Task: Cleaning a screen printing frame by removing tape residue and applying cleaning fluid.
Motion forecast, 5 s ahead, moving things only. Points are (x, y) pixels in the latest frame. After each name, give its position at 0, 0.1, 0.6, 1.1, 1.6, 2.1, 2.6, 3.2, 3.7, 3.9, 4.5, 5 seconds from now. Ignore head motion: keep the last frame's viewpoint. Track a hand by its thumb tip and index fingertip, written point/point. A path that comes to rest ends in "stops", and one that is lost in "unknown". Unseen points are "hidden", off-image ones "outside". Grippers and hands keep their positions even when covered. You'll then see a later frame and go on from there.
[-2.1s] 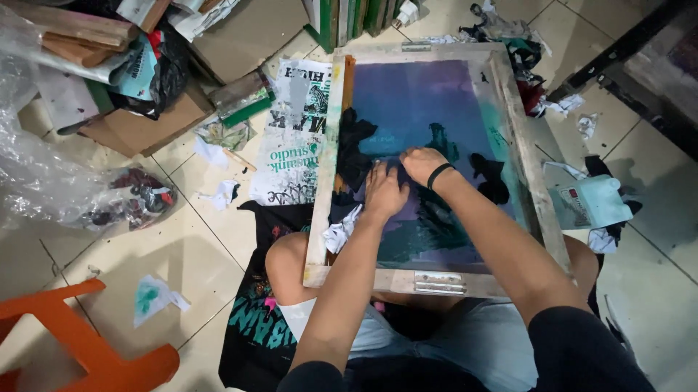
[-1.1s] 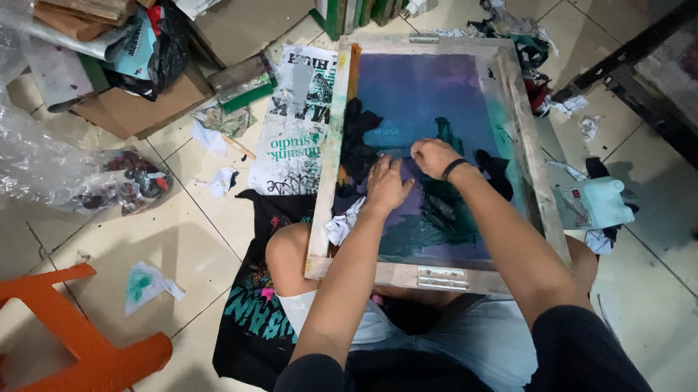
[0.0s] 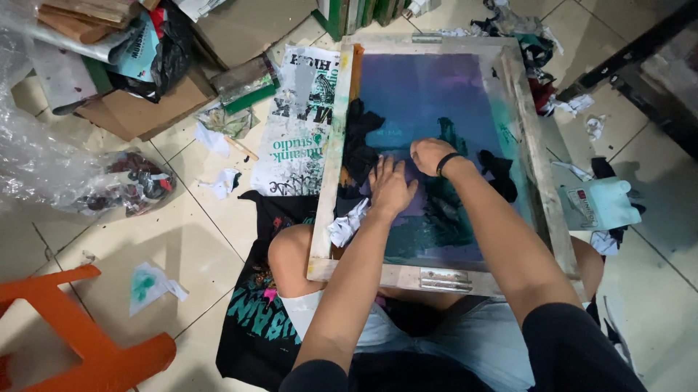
left hand: (416, 182)/(402, 163) (416, 182)/(400, 162) (416, 182)/(403, 163) (419, 183)/(409, 161) (421, 181)/(405, 159) (418, 183)/(405, 160) (422, 180)/(406, 160) (421, 179)/(405, 159) (421, 178)/(405, 158) (420, 180)/(405, 159) (422, 182)/(411, 162) (448, 207)/(443, 187)
right hand: (413, 154)/(417, 160) (414, 156)/(420, 159) (421, 155)/(416, 153) (415, 162)/(414, 157) (418, 155)/(417, 153) (414, 158)/(413, 155) (417, 153)/(415, 154) (417, 150)/(416, 152) (422, 149)/(420, 149) (419, 156)/(417, 153) (478, 131)/(479, 135) (459, 159)/(463, 177)

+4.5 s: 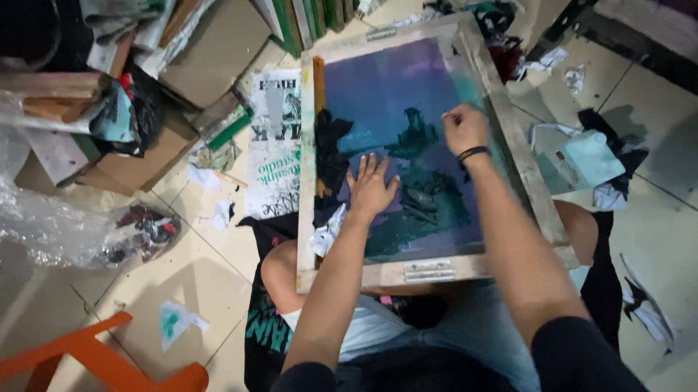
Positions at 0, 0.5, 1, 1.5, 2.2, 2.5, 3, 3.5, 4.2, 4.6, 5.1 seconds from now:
left hand: (398, 177)/(386, 159) (427, 196)/(421, 178) (382, 179)/(377, 164) (410, 190)/(420, 180) (375, 174)/(359, 159) (371, 162)/(353, 148) (370, 168)/(359, 156) (357, 149)/(358, 150) (362, 148)/(363, 152) (360, 146)/(365, 145) (358, 147)/(360, 153)
right hand: (446, 113)/(449, 117) (431, 146)/(440, 163) (439, 133)/(439, 109) (417, 160)/(413, 155) (390, 175)/(388, 164) (401, 168)/(400, 153) (404, 169)/(402, 153) (405, 167)/(403, 154) stops

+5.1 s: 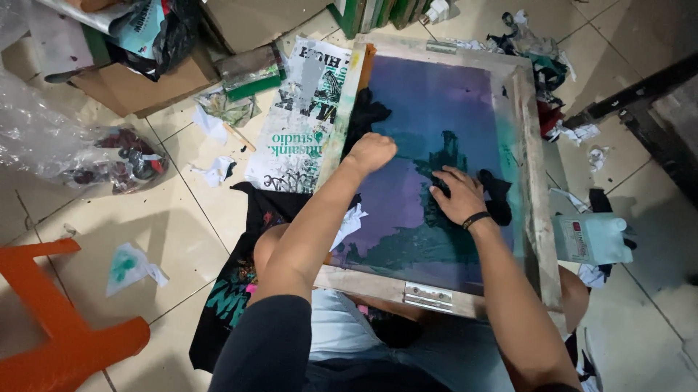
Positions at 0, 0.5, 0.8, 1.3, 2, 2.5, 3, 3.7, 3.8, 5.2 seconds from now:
left hand: (385, 151)/(384, 158) (387, 150)/(387, 152) (385, 148)/(387, 152) (416, 157)/(416, 145) (407, 180)/(401, 167) (405, 180)/(378, 155) (398, 185)/(364, 159) (391, 189)/(368, 161) (388, 190)/(368, 160) (398, 183)/(378, 156)
right hand: (433, 186)/(433, 174) (435, 186)/(435, 175) (434, 185)/(435, 175) (446, 165)/(449, 149) (438, 187)/(438, 201) (453, 181)/(459, 150) (398, 161)/(397, 159) (382, 155)/(389, 155) (380, 154)/(387, 154) (383, 147)/(388, 154)

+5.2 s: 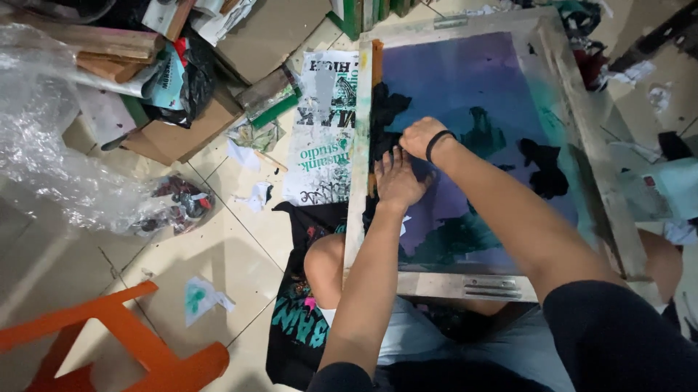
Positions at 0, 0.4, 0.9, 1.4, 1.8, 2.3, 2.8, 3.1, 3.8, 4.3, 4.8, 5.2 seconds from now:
small black rag: (543, 169) (543, 169) (543, 169) (538, 158) (543, 180) (558, 143) (582, 130) (572, 137) (540, 152) (535, 155) (569, 194) (546, 168)
crumpled ink-stained tape: (495, 203) (495, 203) (495, 203) (495, 203) (495, 203) (495, 203) (495, 203) (504, 205) (464, 195) (453, 193) (443, 182) (443, 182)
left hand: (431, 176)/(405, 152) (442, 175)/(424, 149) (464, 181)/(460, 162) (472, 187)/(463, 166) (455, 171)/(439, 153) (464, 183)/(456, 162) (471, 188)/(459, 167) (565, 227)/(547, 199) (507, 220)/(487, 188) (453, 202)/(456, 165) (525, 249)/(522, 214) (513, 243)/(505, 211)
right hand: (409, 141)/(415, 147) (455, 160)/(453, 157) (498, 171)/(496, 165) (533, 167)/(533, 156) (535, 191)/(541, 169) (559, 139)/(555, 138) (586, 128)/(590, 119) (567, 126)/(578, 115) (544, 152)/(540, 137) (541, 153)/(541, 150) (566, 189)/(552, 187) (534, 184)/(540, 171)

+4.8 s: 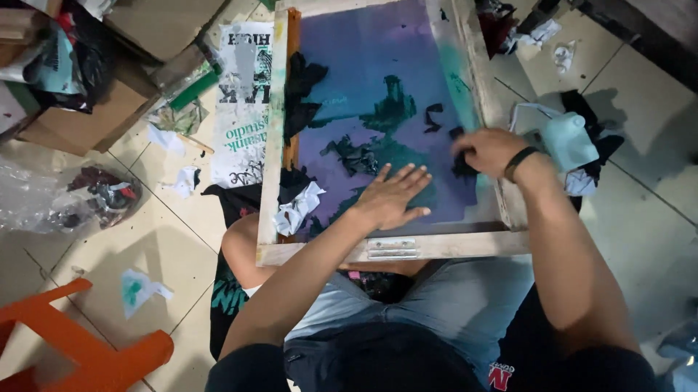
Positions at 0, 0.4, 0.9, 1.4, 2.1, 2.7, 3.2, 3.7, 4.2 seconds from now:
small black rag: (464, 156) (450, 133) (445, 130) (431, 144) (424, 143) (442, 122) hidden hidden hidden
dark navy cloth piece: (293, 183) (293, 183) (293, 183) (293, 183) (293, 183) (290, 168) (381, 164) (375, 170) (397, 162)
left hand: (429, 212)/(430, 179) (421, 206)/(417, 177) (440, 178)/(428, 149) (415, 147)/(416, 114) (414, 146)/(420, 131) (295, 171)/(292, 163) (369, 141)/(375, 131) (359, 152)/(366, 142) (388, 131)/(397, 121)
right hand: (462, 151)/(454, 150) (443, 149)/(449, 136) (448, 127)/(441, 124) (440, 140)/(431, 128) (432, 136)/(432, 126) (450, 120)/(454, 110) (462, 103)/(458, 98) (459, 96)/(461, 85) (456, 98)/(467, 81)

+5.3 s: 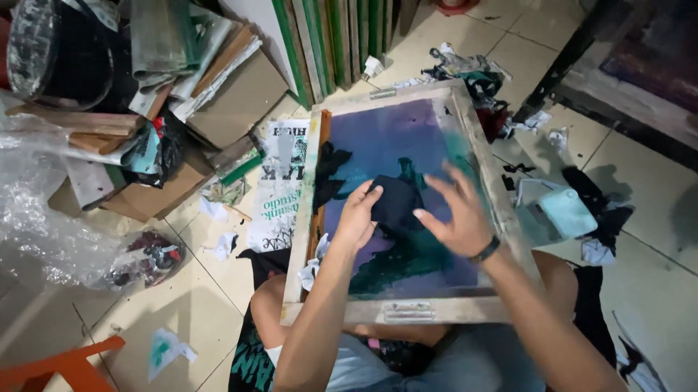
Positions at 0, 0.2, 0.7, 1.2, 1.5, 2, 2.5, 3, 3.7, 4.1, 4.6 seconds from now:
dark navy cloth piece: (395, 205) (397, 216) (323, 203) (375, 207) (418, 212) (412, 181) (400, 207) (395, 193) (437, 188) (519, 198) (444, 196)
pale blue plastic jug: (560, 215) (560, 215) (560, 215) (560, 215) (560, 215) (560, 215) (560, 215) (560, 215) (560, 215) (556, 210) (566, 185)
left hand: (380, 186)/(387, 181) (381, 191)/(386, 187) (310, 174)/(310, 167) (334, 180)/(335, 168) (415, 226)/(414, 215) (400, 190)/(395, 183) (361, 194)/(364, 191) (393, 196)/(392, 188) (445, 182)/(438, 181) (527, 193)/(513, 190) (442, 185)/(439, 184)
right hand: (417, 210)/(427, 176) (400, 214)/(410, 223) (418, 200)/(421, 208) (406, 192)/(403, 201) (416, 191)/(409, 181) (423, 182)/(421, 181) (432, 185)/(429, 176) (408, 194)/(403, 185) (442, 195)/(434, 182) (541, 234)/(590, 212) (557, 200)/(579, 186)

